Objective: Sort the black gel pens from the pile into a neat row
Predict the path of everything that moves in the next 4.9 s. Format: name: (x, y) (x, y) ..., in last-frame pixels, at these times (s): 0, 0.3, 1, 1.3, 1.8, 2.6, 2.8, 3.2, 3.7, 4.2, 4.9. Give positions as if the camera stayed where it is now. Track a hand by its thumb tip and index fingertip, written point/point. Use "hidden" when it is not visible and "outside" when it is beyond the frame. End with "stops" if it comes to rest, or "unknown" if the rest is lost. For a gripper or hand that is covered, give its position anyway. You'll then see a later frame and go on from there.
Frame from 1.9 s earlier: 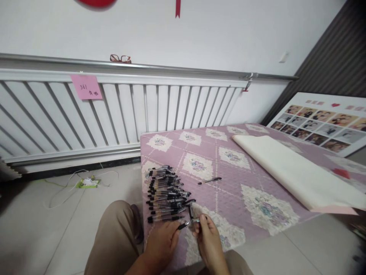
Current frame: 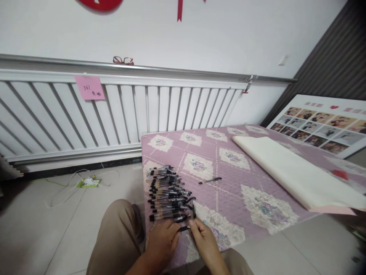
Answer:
black gel pen: (177, 231) (177, 231) (177, 231) (177, 231) (177, 231) (177, 231) (177, 231) (174, 229) (169, 230) (167, 227) (168, 226)
left hand: (176, 232)/(181, 228) (176, 233)/(180, 230) (176, 232)/(180, 230) (176, 232)/(180, 230) (176, 232)/(180, 231) (176, 232)/(180, 230) (176, 231)/(180, 229) (171, 231)/(176, 228) (181, 228)/(183, 229) (183, 226)/(183, 225) (179, 235)/(182, 237)
right hand: (188, 220)/(191, 233) (187, 222)/(192, 235) (188, 222)/(193, 235) (189, 223)/(189, 226) (189, 227)/(189, 230) (190, 227)/(188, 224) (195, 220)/(194, 220) (188, 224)/(186, 222) (189, 225)/(186, 224) (193, 220)/(192, 220) (198, 218)/(196, 218)

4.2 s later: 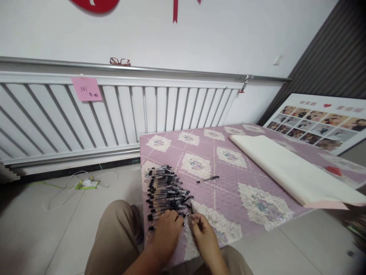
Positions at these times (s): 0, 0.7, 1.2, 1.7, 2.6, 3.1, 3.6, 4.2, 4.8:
black gel pen: (208, 180) (208, 180) (208, 180) (208, 185) (175, 229) (172, 231) (176, 232) stops
clear pen cap with black clip: (216, 177) (216, 177) (215, 183) (215, 188) (186, 232) (184, 233) (190, 233) (188, 231) (188, 230)
left hand: (181, 224)/(182, 224) (177, 233)/(180, 236) (179, 230)/(178, 237) (178, 230)/(179, 235) (176, 229)/(180, 228) (177, 232)/(178, 232) (177, 233)/(178, 236) (176, 231)/(177, 232) (177, 231)/(178, 232)
right hand: (190, 218)/(190, 218) (196, 216)/(193, 216) (215, 184)/(212, 175) (216, 190)/(214, 188) (194, 227)/(195, 217) (187, 228)/(186, 235) (185, 232)/(185, 230) stops

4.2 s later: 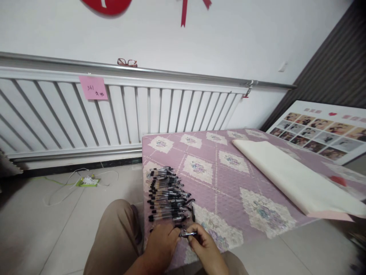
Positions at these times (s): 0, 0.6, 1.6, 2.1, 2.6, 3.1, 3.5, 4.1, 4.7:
black gel pen: (177, 234) (178, 233) (178, 233) (175, 231) (179, 231) (180, 232) (172, 239) (169, 233) (169, 233)
clear pen cap with black clip: (190, 234) (191, 233) (191, 233) (191, 230) (195, 230) (204, 227) (202, 228) (193, 224) (191, 223)
left hand: (177, 234)/(177, 234) (177, 234)/(178, 235) (175, 235)/(179, 235) (174, 234)/(176, 234) (180, 234)/(181, 238) (178, 234)/(180, 236) (172, 241)/(176, 240) (173, 234)/(176, 234) (172, 235)/(176, 233)
right hand: (187, 234)/(187, 233) (186, 232)/(185, 232) (184, 234)/(184, 232) (181, 226)/(183, 233) (187, 228)/(187, 228) (201, 224)/(200, 223) (197, 227)/(198, 224) (191, 224)/(191, 222) (193, 228)/(192, 233)

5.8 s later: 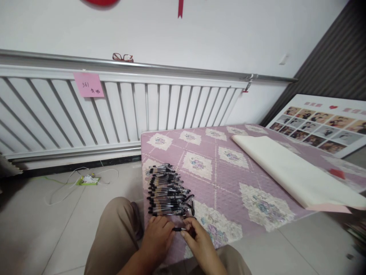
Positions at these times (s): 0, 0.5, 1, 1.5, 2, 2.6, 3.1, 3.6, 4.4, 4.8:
left hand: (171, 229)/(173, 230) (171, 230)/(174, 230) (171, 230)/(173, 229) (171, 230)/(173, 230) (172, 230)/(173, 230) (171, 228)/(173, 229) (169, 228)/(171, 226) (182, 231)/(181, 229) (176, 232)/(179, 227) (170, 227)/(174, 226)
right hand: (184, 231)/(183, 226) (184, 230)/(184, 227) (185, 231)/(184, 228) (185, 231)/(184, 228) (186, 232)/(183, 231) (187, 229)/(186, 230) (192, 226)/(190, 223) (189, 231)/(185, 229) (196, 223)/(195, 223) (201, 219)/(200, 221)

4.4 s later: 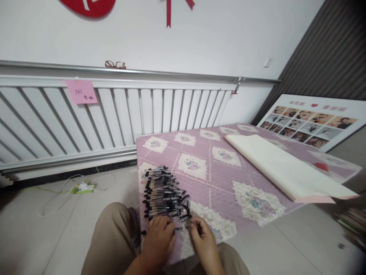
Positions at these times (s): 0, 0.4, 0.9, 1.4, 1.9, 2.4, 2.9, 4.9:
black gel pen: (161, 231) (164, 229) (164, 230) (168, 222) hidden hidden hidden hidden
pile of black gel pens: (164, 194) (164, 194) (164, 194) (164, 194) (166, 194) (164, 189) (164, 187) (169, 187)
left hand: (172, 233)/(175, 228) (167, 229)/(170, 227) (171, 241)/(174, 241) (170, 232)/(172, 234) (156, 231)/(157, 200) (160, 210)/(161, 186) (160, 193)/(158, 178) (161, 194)/(159, 183)
right hand: (191, 222)/(190, 223) (195, 218)/(195, 220) (197, 219)/(195, 219) (195, 218)/(192, 217) (182, 231)/(186, 203) (174, 211)/(173, 187) (173, 199)/(174, 180) (197, 183)/(193, 180)

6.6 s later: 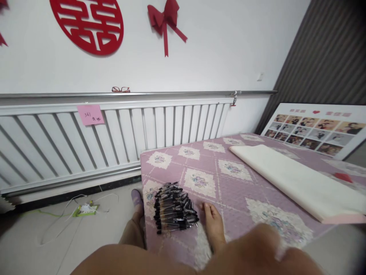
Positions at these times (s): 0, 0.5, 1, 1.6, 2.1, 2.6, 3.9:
right hand: (205, 203)/(200, 205) (206, 202)/(201, 204) (214, 205)/(206, 207) (225, 185)/(218, 204) (209, 197)/(209, 207) (198, 224)/(197, 226) (192, 232)/(189, 230)

